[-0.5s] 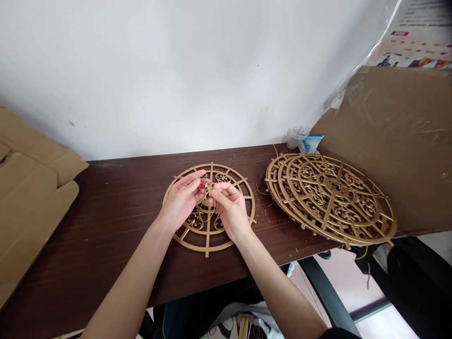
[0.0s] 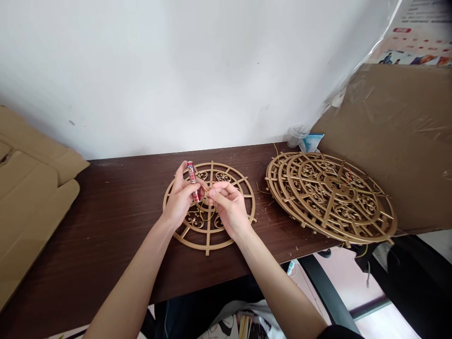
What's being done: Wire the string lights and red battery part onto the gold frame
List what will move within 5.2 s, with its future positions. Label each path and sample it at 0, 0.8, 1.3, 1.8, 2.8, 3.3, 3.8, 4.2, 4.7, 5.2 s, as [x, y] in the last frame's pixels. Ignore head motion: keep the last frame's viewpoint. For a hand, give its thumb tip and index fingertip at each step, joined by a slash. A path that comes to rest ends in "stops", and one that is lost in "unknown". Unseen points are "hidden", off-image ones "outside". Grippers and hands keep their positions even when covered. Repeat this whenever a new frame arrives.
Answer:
red patterned battery-like cylinder: [194, 182] [195, 189] [200, 196] [200, 201] [200, 204] [197, 205] [187, 196] [184, 193] [187, 194] [189, 194]
thin gold wire: [208, 198] [213, 200] [214, 201] [215, 199] [215, 197] [210, 196] [202, 200] [189, 213] stops
left hand: [201, 183]/[189, 161] [203, 178]/[201, 170] [207, 183]/[209, 172] [210, 188]/[216, 178] [211, 188]/[216, 183] [211, 186]/[211, 182] [196, 174]/[193, 173] [190, 174]/[186, 173] stops
right hand: [211, 193]/[215, 188] [213, 191]/[218, 188] [214, 190]/[218, 186] [215, 189]/[218, 185] [216, 188]/[218, 185] [209, 193]/[210, 190] [207, 199]/[205, 198] [190, 214]/[191, 215] [191, 213]/[193, 215] [194, 213]/[196, 217]

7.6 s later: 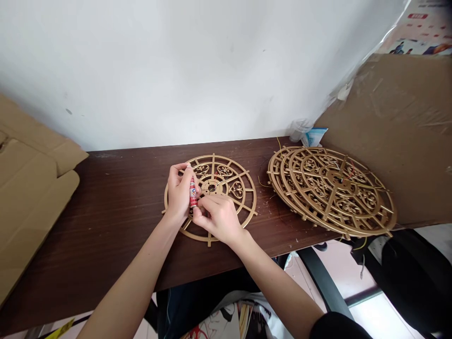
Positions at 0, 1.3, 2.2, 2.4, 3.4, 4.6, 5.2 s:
thin gold wire: [194, 210] [194, 208] [194, 209] [195, 208] [194, 207] [194, 211] [199, 202]
left hand: [195, 167]/[189, 168] [190, 166]/[183, 166] [192, 165]/[185, 166] [191, 166]/[184, 167] [193, 166]/[186, 167] [196, 168]/[190, 168] [189, 161]/[182, 162]
right hand: [196, 206]/[202, 216] [197, 207]/[200, 217] [197, 206]/[202, 218] [198, 204]/[202, 215] [197, 206]/[200, 216] [195, 206]/[202, 218] [205, 197]/[200, 208]

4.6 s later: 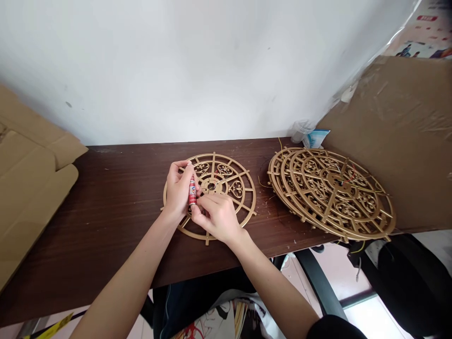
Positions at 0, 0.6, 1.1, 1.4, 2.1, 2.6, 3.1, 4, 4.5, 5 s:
red patterned battery-like cylinder: [192, 188] [185, 183] [187, 172] [175, 177] [182, 159] [186, 162] [199, 174] [196, 183] stops
thin gold wire: [193, 209] [198, 201] [217, 175] [212, 185] [207, 193] [210, 189] [229, 161] [227, 167] [216, 171] [216, 172]
left hand: [196, 166]/[190, 166] [189, 159]/[182, 159] [187, 152]/[185, 152] [178, 155]/[174, 150] [185, 163]/[179, 148] [192, 168]/[188, 156] [208, 174]/[201, 175] [207, 189]/[202, 188] [210, 194]/[199, 194] [207, 191]/[198, 194]
right hand: [194, 205]/[200, 217] [204, 195]/[198, 206] [223, 171]/[216, 173] [219, 184]/[211, 188] [208, 194]/[212, 191] [211, 188]/[213, 190] [220, 169]/[221, 173] [221, 167]/[224, 166] [219, 172]/[233, 148] [242, 156]/[259, 142]

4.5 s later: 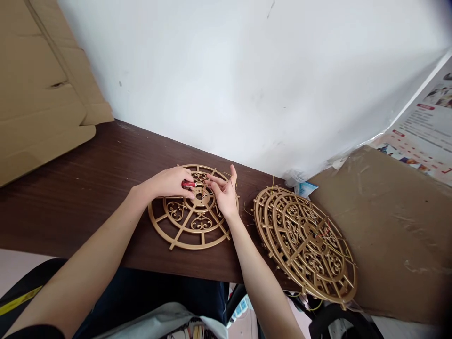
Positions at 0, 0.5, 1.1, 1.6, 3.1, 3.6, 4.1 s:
red patterned battery-like cylinder: [187, 185] [188, 184] [188, 183] [193, 177] [193, 170] stops
thin gold wire: [210, 179] [210, 180] [209, 181] [200, 187] [206, 182] [208, 181] [211, 179]
left hand: [197, 197]/[187, 193] [195, 192]/[186, 193] [192, 190]/[185, 192] [203, 184]/[195, 186] [207, 175]/[205, 177] stops
right hand: [212, 180]/[232, 166] [237, 175]/[256, 170] [216, 181]/[212, 179] [199, 187]/[197, 192] [205, 182]/[205, 183] [206, 180]/[206, 184] [214, 175]/[209, 180]

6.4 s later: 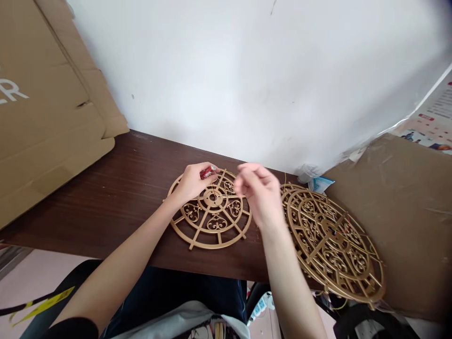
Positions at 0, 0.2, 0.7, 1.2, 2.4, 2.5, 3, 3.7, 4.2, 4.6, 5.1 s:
red patterned battery-like cylinder: [207, 172] [210, 176] [215, 179] [216, 181] [218, 185] [218, 185] [207, 161] [222, 180] [222, 181] stops
thin gold wire: hidden [221, 178] [223, 184] [227, 182] stops
left hand: [219, 176]/[219, 173] [219, 177]/[221, 174] [221, 181]/[226, 174] [219, 181]/[224, 174] [219, 182]/[225, 182] [219, 181]/[226, 178] [211, 166]/[219, 162] [229, 183]/[231, 173] [230, 185]/[232, 176] [230, 185]/[231, 178] [231, 187]/[231, 181]
right hand: [237, 172]/[235, 172] [223, 178]/[222, 177] [224, 182]/[223, 184] [229, 180]/[228, 180] [233, 179]/[230, 177] [232, 179]/[230, 177] [234, 177]/[233, 175] [235, 177]/[232, 175] [234, 178]/[232, 177] [234, 178]/[232, 176] [231, 179]/[229, 179]

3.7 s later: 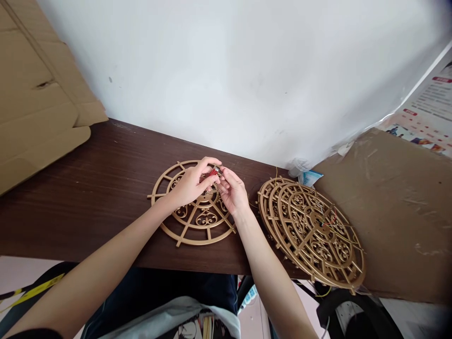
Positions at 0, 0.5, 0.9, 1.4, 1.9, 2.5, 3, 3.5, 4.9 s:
red patterned battery-like cylinder: [211, 174] [211, 176] [210, 176] [212, 179] [209, 183] [209, 184] [209, 185] [208, 184] [194, 172]
thin gold wire: [221, 172] [221, 173] [221, 173] [219, 175] [219, 173] [219, 172] [218, 174] [218, 174] [202, 181]
left hand: [218, 178]/[221, 167] [219, 179]/[222, 170] [219, 179]/[220, 173] [220, 181]/[220, 176] [220, 181]/[218, 173] [221, 181]/[218, 175] [221, 181]/[217, 174] [220, 182]/[217, 176] [188, 156]/[183, 158]
right hand: [224, 171]/[222, 169] [223, 172]/[222, 172] [224, 172]/[222, 171] [220, 173]/[218, 173] [220, 173]/[218, 175] [220, 173]/[219, 175] [220, 173]/[218, 173] [220, 173]/[217, 174] [202, 184]/[201, 182]

